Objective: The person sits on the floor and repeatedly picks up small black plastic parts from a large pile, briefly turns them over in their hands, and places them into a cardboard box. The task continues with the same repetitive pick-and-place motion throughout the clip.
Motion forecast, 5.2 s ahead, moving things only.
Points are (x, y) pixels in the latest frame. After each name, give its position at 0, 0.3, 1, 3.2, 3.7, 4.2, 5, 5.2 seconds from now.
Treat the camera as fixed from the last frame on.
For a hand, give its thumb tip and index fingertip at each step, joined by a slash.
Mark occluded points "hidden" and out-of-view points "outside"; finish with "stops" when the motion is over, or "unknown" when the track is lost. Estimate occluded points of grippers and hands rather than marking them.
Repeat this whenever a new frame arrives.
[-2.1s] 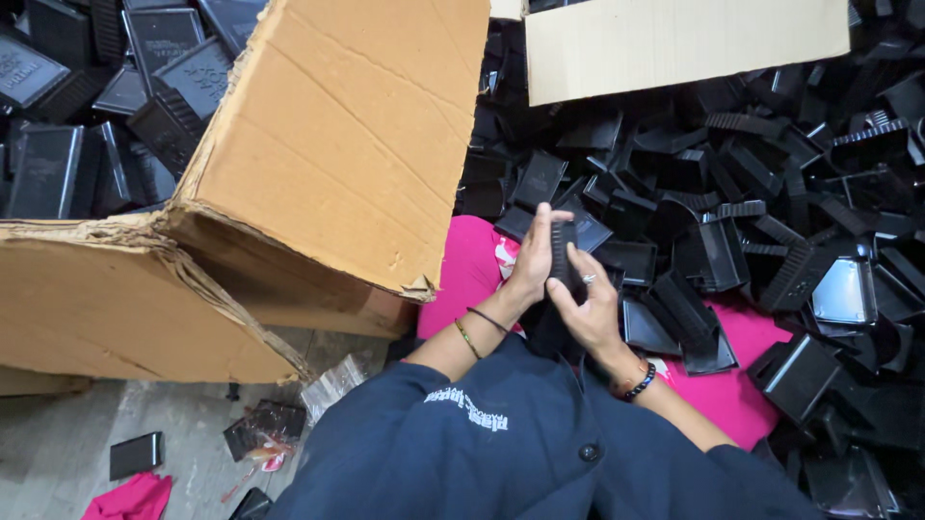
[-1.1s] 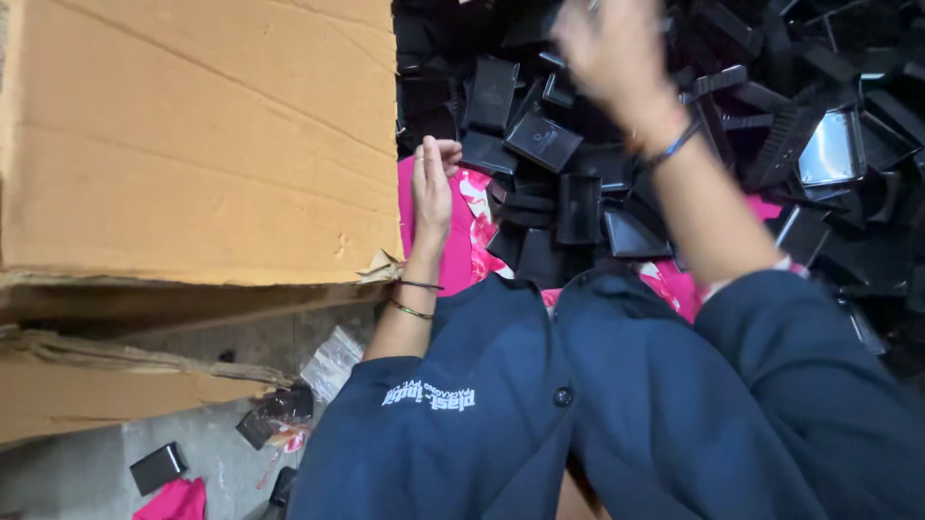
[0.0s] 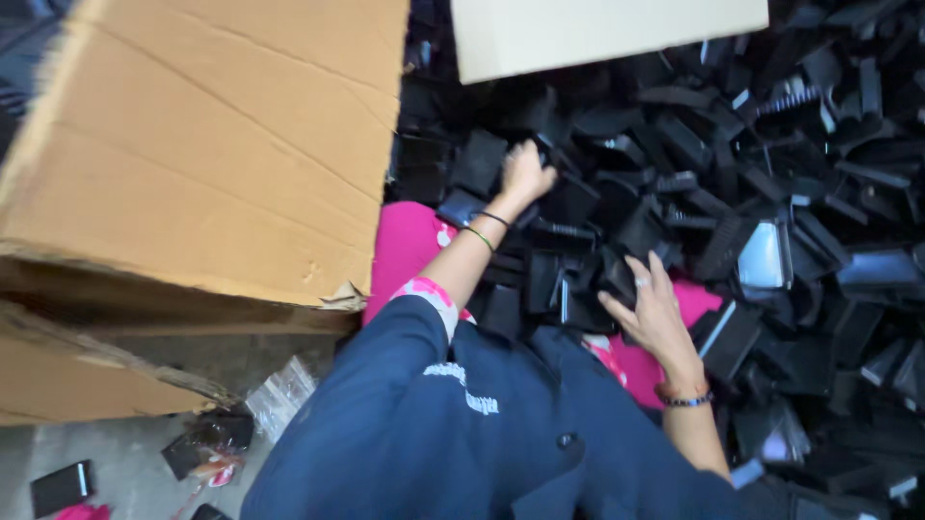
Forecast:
black plastic case half: (622, 277) (663, 278) (642, 280) hidden hidden hidden hidden hidden
black ribbed plastic case half: hidden hidden hidden (602, 171) (600, 167) (646, 229) (662, 228) (631, 199)
black plastic case half: hidden hidden hidden hidden hidden hidden (576, 96) (588, 190)
left hand: (556, 164)/(533, 139) (557, 167)/(561, 131) (557, 193)/(519, 173) (428, 178)/(455, 176) (524, 204)/(512, 189) (568, 192)/(554, 183) (581, 103)/(570, 91) (579, 195)/(576, 147)
right hand: (603, 297)/(630, 260) (655, 282)/(669, 257) (621, 285)/(652, 251) unknown

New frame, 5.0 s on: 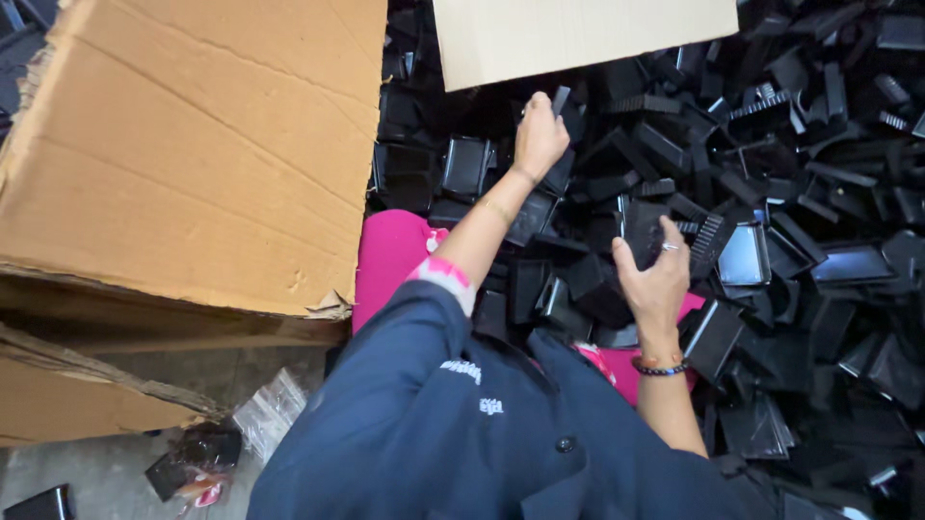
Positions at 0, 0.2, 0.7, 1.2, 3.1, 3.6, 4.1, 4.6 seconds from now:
black ribbed plastic case half: (645, 231) (613, 203) (535, 226) (515, 242) hidden hidden hidden hidden
black plastic case half: (558, 104) (572, 195) (519, 230) (507, 243) hidden hidden hidden hidden
black ribbed plastic case half: hidden hidden hidden hidden hidden (564, 149) (640, 219) (566, 193)
black plastic case half: hidden hidden hidden hidden (527, 154) (527, 154) (555, 172) (515, 216)
left hand: (562, 111)/(552, 99) (564, 201)/(559, 153) (496, 192)/(525, 188) (486, 194)/(520, 203) (439, 192)/(443, 199) (496, 170)/(491, 161) (560, 210)/(566, 147) (506, 180)/(520, 166)
right hand: (621, 241)/(668, 216) (588, 222)/(628, 190) (526, 238)/(544, 206) (506, 262)/(523, 223) unknown

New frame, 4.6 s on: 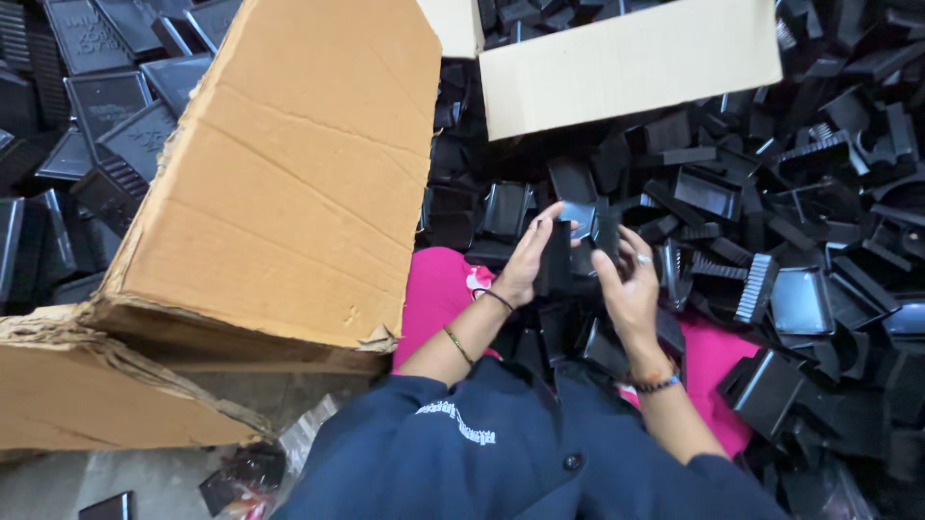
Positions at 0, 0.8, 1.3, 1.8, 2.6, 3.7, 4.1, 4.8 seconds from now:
black ribbed plastic case half: (607, 235) (549, 279) (530, 287) hidden hidden hidden hidden hidden
black plastic case half: (555, 257) (537, 285) (523, 299) hidden hidden hidden hidden hidden
black plastic case half: hidden hidden hidden hidden (504, 225) (519, 254) (516, 254) hidden
left hand: (547, 222)/(561, 208) (522, 232)/(551, 238) (496, 252)/(509, 252) (474, 211)/(473, 213) (485, 186)/(487, 169) (523, 244)/(517, 209) (517, 245)/(511, 203) (452, 216)/(468, 210)
right hand: (596, 259)/(616, 228) (539, 298)/(558, 261) (538, 299)/(550, 269) (587, 189)/(585, 175) (546, 235)/(580, 208) (516, 299)/(529, 260) (540, 272)/(542, 247) unknown

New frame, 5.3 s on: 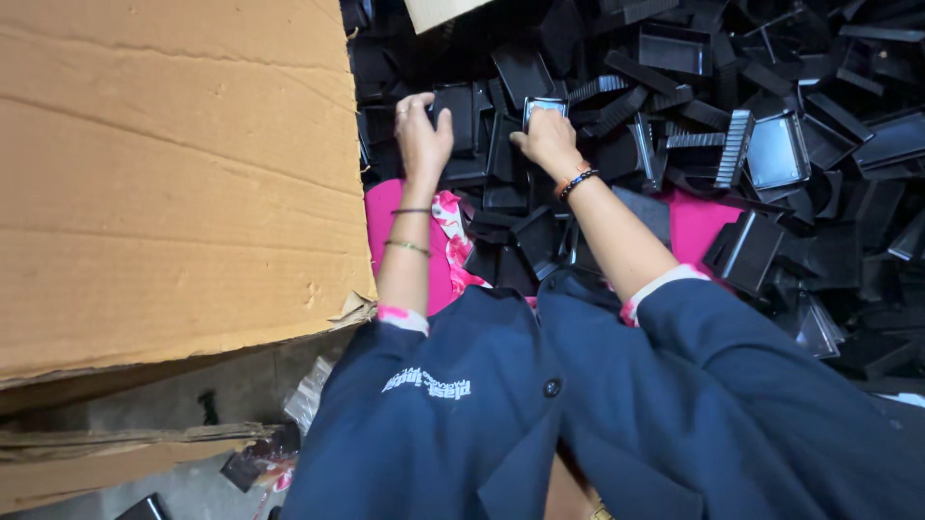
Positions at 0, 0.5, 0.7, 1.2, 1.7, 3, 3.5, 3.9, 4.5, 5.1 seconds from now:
glossy black plastic case half: (545, 116) (624, 164) (633, 158) (653, 156) (688, 154) (525, 162) (521, 172) (505, 176) hidden hidden
black plastic case half: hidden hidden hidden hidden (519, 52) (491, 166) (508, 161) (496, 167) hidden hidden
left hand: (446, 102)/(430, 87) (478, 70)/(465, 57) (537, 70)/(502, 55) (509, 89)/(497, 46) (518, 84)/(499, 39) (448, 131)/(481, 114) (519, 143)/(509, 118) (507, 163)/(496, 113) (412, 140)/(409, 135) (524, 100)/(538, 70)
right hand: (506, 136)/(531, 125) (635, 162)/(645, 122) (615, 180)/(632, 149) (657, 174)/(663, 149) (665, 191)/(689, 153) (528, 192)/(537, 148) (515, 211)/(526, 164) (538, 173)/(538, 140) (517, 15)/(509, 2) (583, 37)/outside

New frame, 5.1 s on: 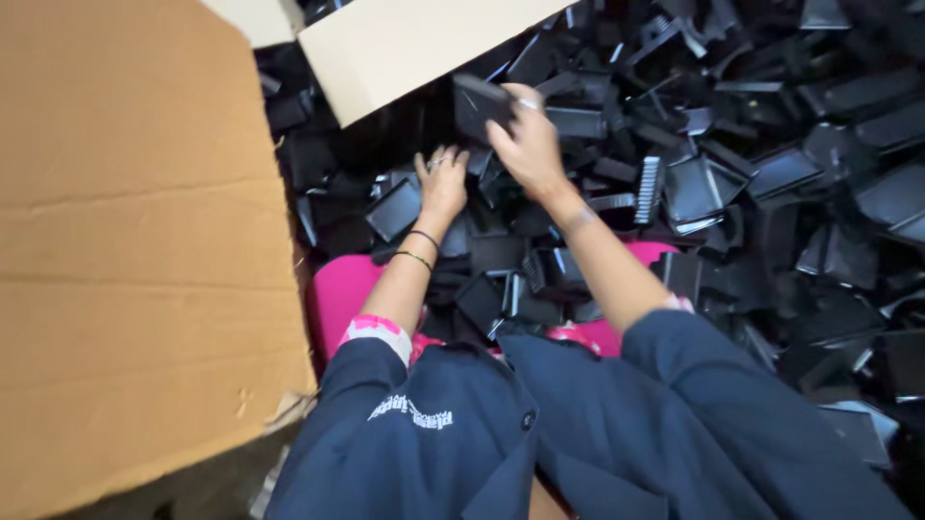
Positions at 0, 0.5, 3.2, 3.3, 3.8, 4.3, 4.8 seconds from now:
black plastic case half: (483, 108) (556, 191) hidden hidden hidden hidden hidden
black ribbed plastic case half: hidden hidden hidden hidden (496, 187) (450, 201) (460, 190)
black plastic case half: hidden hidden (406, 202) (406, 202) (412, 181) (419, 201) (440, 205)
left hand: (458, 171)/(466, 144) (405, 149)/(429, 142) (389, 191)/(376, 185) (399, 193)/(377, 180) (404, 186)/(390, 177) (387, 174)/(417, 154) (410, 179)/(435, 159)
right hand: (491, 120)/(501, 89) (569, 220)/(562, 191) unknown

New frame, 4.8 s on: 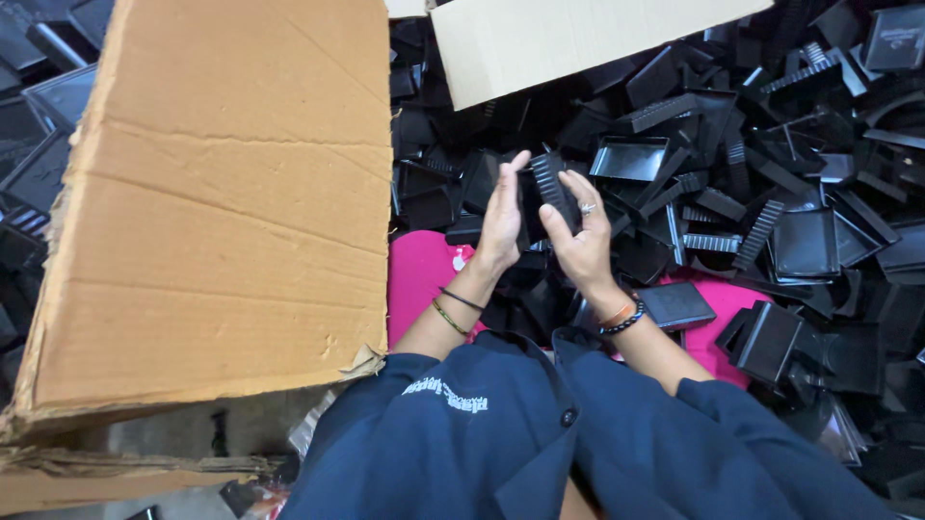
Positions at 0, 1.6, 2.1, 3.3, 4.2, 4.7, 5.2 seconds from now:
black ribbed plastic case half: hidden (576, 188) (562, 180) (534, 192) (530, 194) hidden hidden
left hand: (503, 170)/(531, 155) (469, 147)/(463, 147) (509, 119)/(471, 106) (487, 162)/(531, 146) (542, 204)/(533, 162) (471, 165)/(421, 132) (420, 158)/(419, 141)

